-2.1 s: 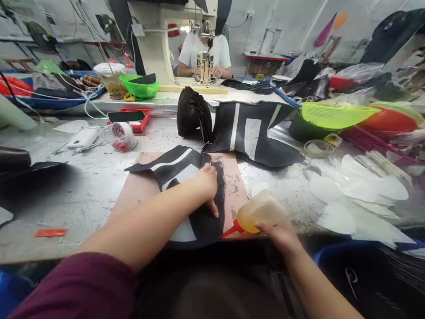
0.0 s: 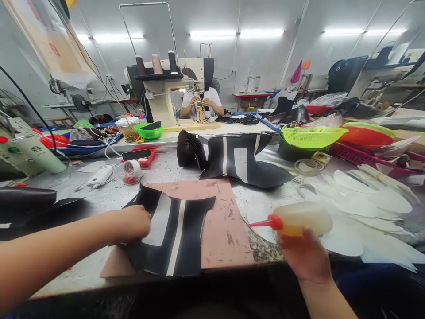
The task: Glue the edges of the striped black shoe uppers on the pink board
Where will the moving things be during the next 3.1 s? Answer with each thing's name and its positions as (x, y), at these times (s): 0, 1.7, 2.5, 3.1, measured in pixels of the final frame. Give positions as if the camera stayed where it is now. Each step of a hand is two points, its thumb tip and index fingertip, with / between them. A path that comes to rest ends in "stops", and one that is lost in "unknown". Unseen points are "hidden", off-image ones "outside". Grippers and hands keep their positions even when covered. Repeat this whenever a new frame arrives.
glue squeeze bottle with red nozzle: (300, 220) (237, 206) (238, 220) (242, 241)
striped black shoe upper: (169, 229) (164, 220) stops
left hand: (135, 234)/(141, 241) (192, 268)/(204, 218) (196, 268)/(203, 218) (203, 262)/(204, 219)
right hand: (304, 223)/(293, 209) (227, 211)/(237, 204) (232, 227)/(238, 215) (235, 253)/(241, 237)

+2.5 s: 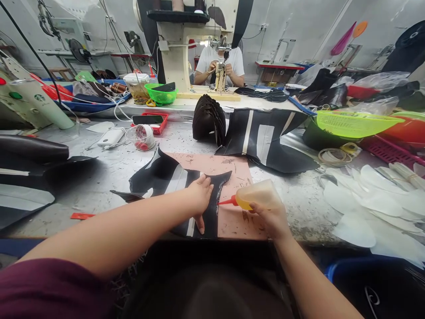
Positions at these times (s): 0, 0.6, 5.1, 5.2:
glue squeeze bottle with red nozzle: (255, 197) (258, 216) (329, 196) (323, 206)
striped black shoe upper: (264, 141) (264, 141) hidden (198, 173)
left hand: (207, 233)/(214, 191) (215, 229)/(215, 191) unknown
right hand: (250, 203)/(254, 192) (252, 227)/(255, 212) (288, 200)/(280, 196) (304, 193)/(294, 188)

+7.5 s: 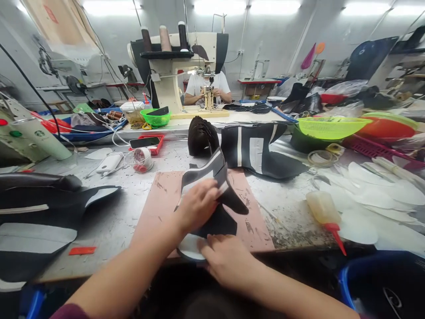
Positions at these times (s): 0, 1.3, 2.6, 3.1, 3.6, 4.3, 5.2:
glue squeeze bottle with red nozzle: (323, 210) (326, 203) (264, 167) (291, 180) (278, 180) (276, 182) (228, 166)
striped black shoe upper: (209, 202) (173, 214) (177, 205) stops
white half-round toe piece: (191, 246) (156, 267) (175, 244) (178, 238) (180, 239) (181, 240) (175, 247)
left hand: (215, 201)/(220, 194) (205, 222)/(206, 202) (205, 188)/(204, 183) (205, 186)/(206, 178) (205, 176)/(205, 179) (205, 176)/(205, 179) (208, 187)/(206, 184)
right hand: (203, 265)/(199, 242) (325, 194)/(326, 194) (263, 163)/(261, 165) (292, 175)/(289, 175) (281, 176)/(275, 177) (278, 179)/(272, 176) (220, 172)/(233, 163)

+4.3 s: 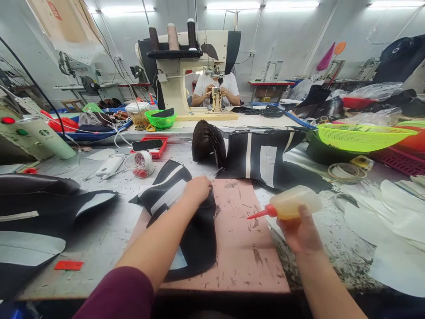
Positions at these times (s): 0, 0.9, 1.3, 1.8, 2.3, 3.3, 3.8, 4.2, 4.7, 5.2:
glue squeeze bottle with red nozzle: (294, 203) (236, 178) (235, 188) (233, 186) (234, 182) (236, 182) (238, 180) (238, 179) (244, 193) (247, 208)
white half-round toe piece: (178, 260) (171, 269) stops
left hand: (209, 186)/(209, 188) (211, 200)/(210, 195) (211, 200)/(210, 197) (211, 199)/(210, 196) (211, 200)/(210, 196) (209, 201)/(210, 198) (213, 212)/(210, 203) (212, 233)/(209, 208) (212, 234)/(209, 209) (201, 259)/(211, 209)
right hand: (300, 203)/(289, 195) (226, 185)/(241, 174) (224, 195)/(240, 182) (224, 194)/(238, 181) (226, 188)/(239, 178) (227, 188)/(242, 178) (228, 186)/(243, 178) (231, 184)/(242, 176) (237, 195)/(242, 189) (244, 209)/(249, 202)

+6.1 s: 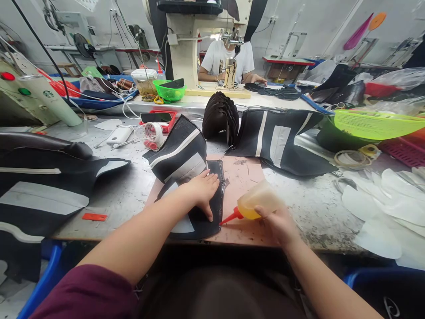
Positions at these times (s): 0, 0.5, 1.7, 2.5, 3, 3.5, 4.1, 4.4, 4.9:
glue squeeze bottle with red nozzle: (258, 202) (257, 198) hidden (333, 206) (361, 214) (325, 201) (266, 166) stops
striped black shoe upper: (187, 180) (187, 180) (187, 183) (189, 192) (194, 187) (188, 184) (182, 181) stops
white half-round toe piece: (182, 225) (182, 225) (180, 225) (168, 219) hidden hidden hidden hidden hidden
left hand: (208, 221)/(219, 181) (208, 222)/(219, 181) (209, 223)/(218, 182) (201, 171)/(201, 165) (181, 176)/(202, 195) unknown

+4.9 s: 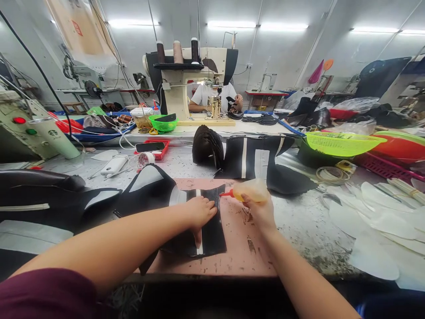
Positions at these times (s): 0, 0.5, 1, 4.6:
glue squeeze bottle with red nozzle: (249, 191) (250, 198) (251, 203) (309, 234)
striped black shoe upper: (174, 207) (174, 206) (176, 207) (55, 165)
left hand: (205, 245)/(217, 213) (195, 248)/(220, 225) (197, 244)/(219, 237) (148, 162)/(146, 153)
right hand: (243, 193)/(252, 187) (244, 198)/(250, 192) (248, 208)/(252, 201) unknown

